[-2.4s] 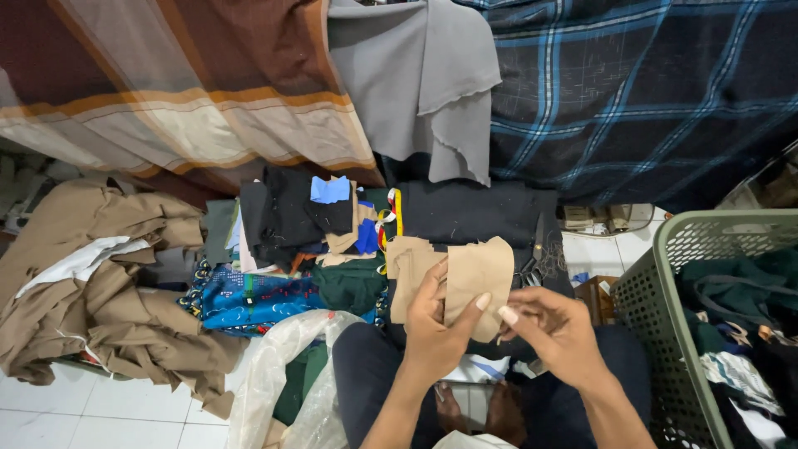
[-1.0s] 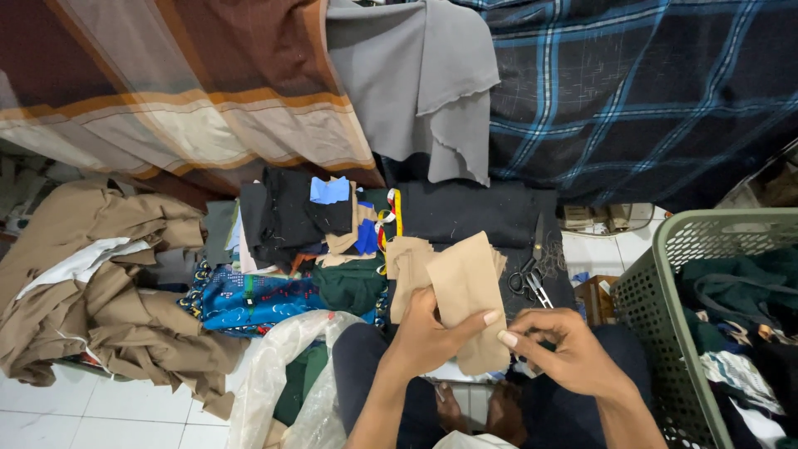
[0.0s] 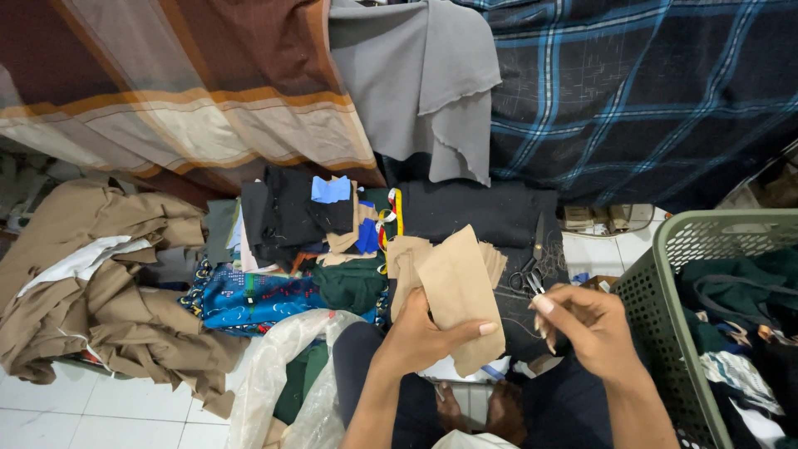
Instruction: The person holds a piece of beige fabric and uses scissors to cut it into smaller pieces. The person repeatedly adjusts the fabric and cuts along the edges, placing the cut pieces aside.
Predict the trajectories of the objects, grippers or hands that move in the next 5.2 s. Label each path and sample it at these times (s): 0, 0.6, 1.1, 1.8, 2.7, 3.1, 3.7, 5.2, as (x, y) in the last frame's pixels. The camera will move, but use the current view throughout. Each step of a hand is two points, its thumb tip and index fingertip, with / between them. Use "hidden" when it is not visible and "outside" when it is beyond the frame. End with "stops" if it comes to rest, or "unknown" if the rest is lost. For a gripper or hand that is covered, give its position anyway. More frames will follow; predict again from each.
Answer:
beige fabric piece: (463, 299) (455, 300) (436, 301) (438, 307) (436, 312) (437, 312) (492, 322) (463, 293)
left hand: (491, 324)/(474, 287) (486, 347)/(477, 308) (468, 354)/(466, 306) (471, 358)/(473, 315) (463, 367)/(459, 302) (462, 369)/(461, 314) (465, 383)/(504, 345) (478, 306)/(481, 289)
right hand: (541, 302)/(532, 319) (585, 256)/(574, 270) (574, 247)/(568, 259) (524, 258)/(524, 245) (489, 250)/(480, 250) (506, 247)/(499, 246) (515, 227)/(504, 230) (580, 208)/(572, 210)

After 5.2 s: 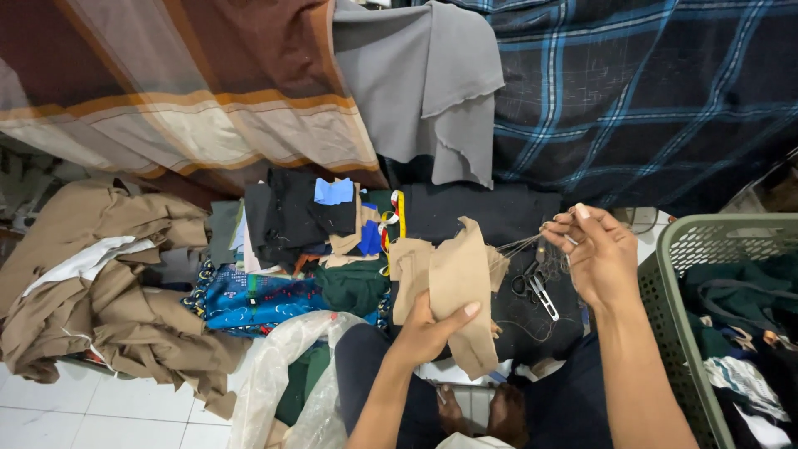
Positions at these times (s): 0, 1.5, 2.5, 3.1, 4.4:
beige fabric piece: (464, 294) (452, 278) (485, 295) (489, 314) (476, 296)
left hand: (479, 308)/(482, 291) (471, 285)/(477, 269) (467, 267)/(476, 243) (510, 353)/(519, 337) (502, 314)/(438, 309)
right hand: (581, 210)/(573, 212) (526, 363)/(523, 371) (499, 311)/(495, 313) (495, 265)/(488, 274) (505, 325)/(494, 320)

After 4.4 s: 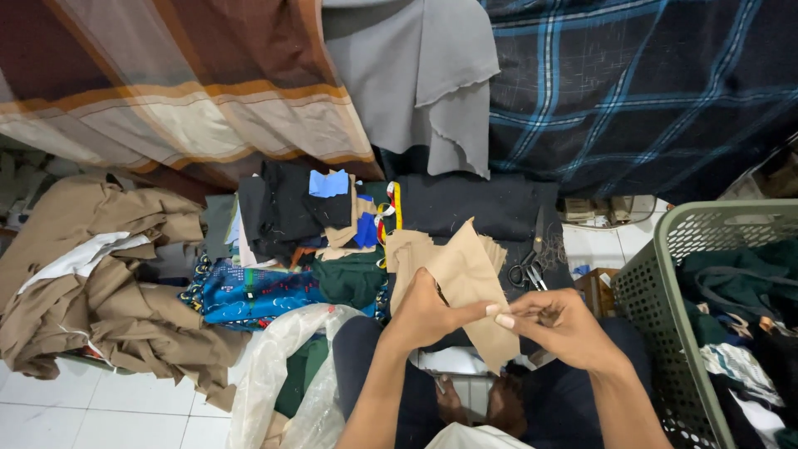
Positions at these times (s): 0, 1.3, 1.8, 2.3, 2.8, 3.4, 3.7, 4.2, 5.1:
beige fabric piece: (473, 289) (461, 271) (459, 271) (457, 262) (450, 263) (460, 261) (460, 262) (473, 273) (484, 277)
small white-handled thread snips: (536, 278) (536, 278) (536, 278) (536, 278) (543, 281) (610, 258) (595, 300) (611, 295) hidden
left hand: (498, 308)/(434, 304) (490, 306)/(462, 251) (484, 303)/(451, 246) (486, 283)/(451, 212) (472, 267)/(436, 216) (497, 291)/(458, 221) (490, 273)/(433, 198) (443, 243)/(441, 232) (513, 298)/(509, 298)
right hand: (502, 319)/(491, 314) (541, 274)/(544, 271) (532, 258)/(535, 261) (540, 282)/(547, 278) (538, 289)/(542, 289) (551, 271)/(550, 262) (510, 318)/(513, 322) (525, 301)/(523, 309) (568, 304)/(538, 273)

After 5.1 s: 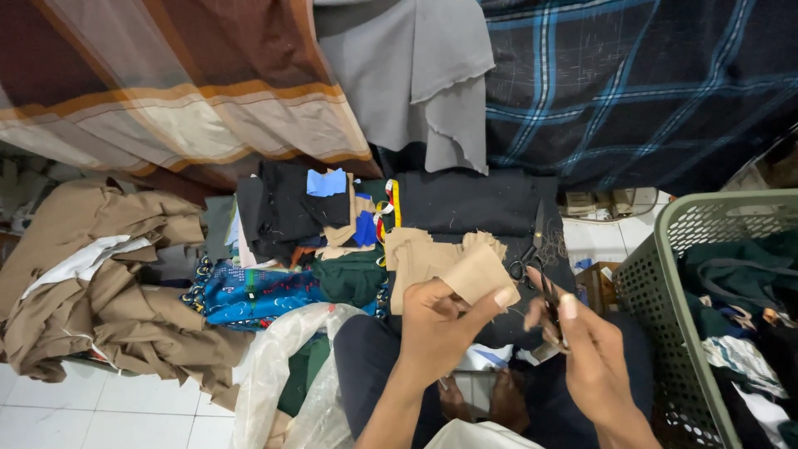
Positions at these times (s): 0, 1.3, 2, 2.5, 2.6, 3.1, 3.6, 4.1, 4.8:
beige fabric piece: (479, 277) (486, 294) stops
small white-handled thread snips: (554, 312) (544, 329) stops
left hand: (508, 297)/(504, 297) (521, 321)/(507, 331) (521, 319)/(497, 338) (521, 323)/(514, 314) (524, 322)/(510, 322) (524, 322)/(513, 319) (521, 321)/(507, 329) (524, 322)/(509, 332) (525, 324)/(510, 337)
right hand: (565, 303)/(534, 271) (555, 337)/(528, 325) (554, 335)/(526, 311) (552, 335)/(527, 323) (552, 336)/(527, 320) (551, 334)/(538, 368) (549, 331)/(538, 377) (550, 331)/(521, 322) (551, 331)/(539, 370)

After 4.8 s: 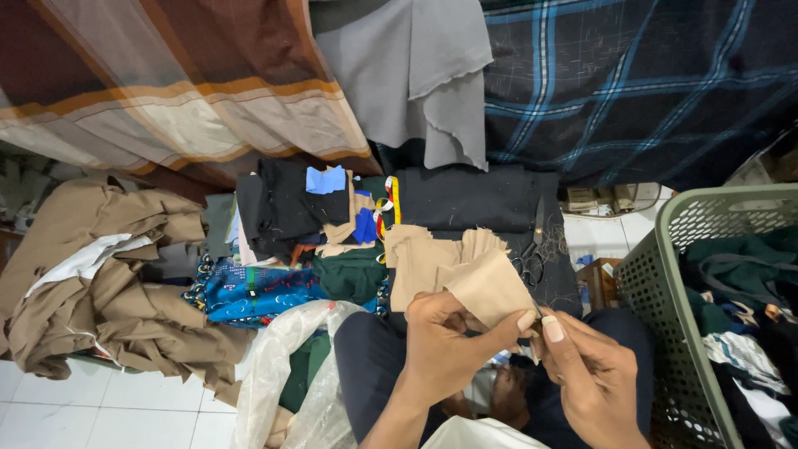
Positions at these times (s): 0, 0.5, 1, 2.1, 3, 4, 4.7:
small white-handled thread snips: (541, 319) (540, 319) (541, 319) (542, 319) (547, 315) (574, 330) (553, 320)
left hand: (525, 317)/(510, 329) (525, 318)/(513, 330) (526, 324)/(509, 334) (531, 328)/(518, 329) (531, 330)/(515, 337) (520, 313)/(478, 339) (532, 319)/(491, 342)
right hand: (551, 324)/(539, 362) (549, 325)/(528, 348) (553, 327)/(521, 327) (552, 327)/(522, 323) (558, 324)/(523, 335) (560, 333)/(540, 317) (563, 326)/(534, 300)

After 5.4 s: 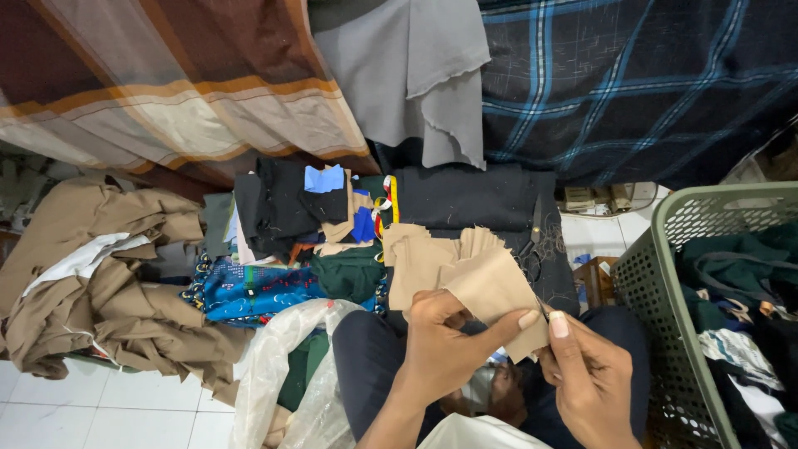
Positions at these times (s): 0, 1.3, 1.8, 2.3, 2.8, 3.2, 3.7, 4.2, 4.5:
left hand: (528, 315)/(489, 340) (527, 324)/(500, 341) (529, 326)/(512, 336) (531, 327)/(515, 336) (531, 327)/(514, 339) (528, 329)/(527, 316) (532, 328)/(525, 323) (533, 327)/(520, 331) (534, 329)/(515, 337)
right hand: (555, 322)/(523, 337) (556, 319)/(545, 360) (555, 321)/(544, 363) (556, 319)/(546, 365) (557, 319)/(550, 364) (554, 317)/(549, 366) (554, 316)/(551, 365) (554, 316)/(563, 370) (556, 315)/(565, 371)

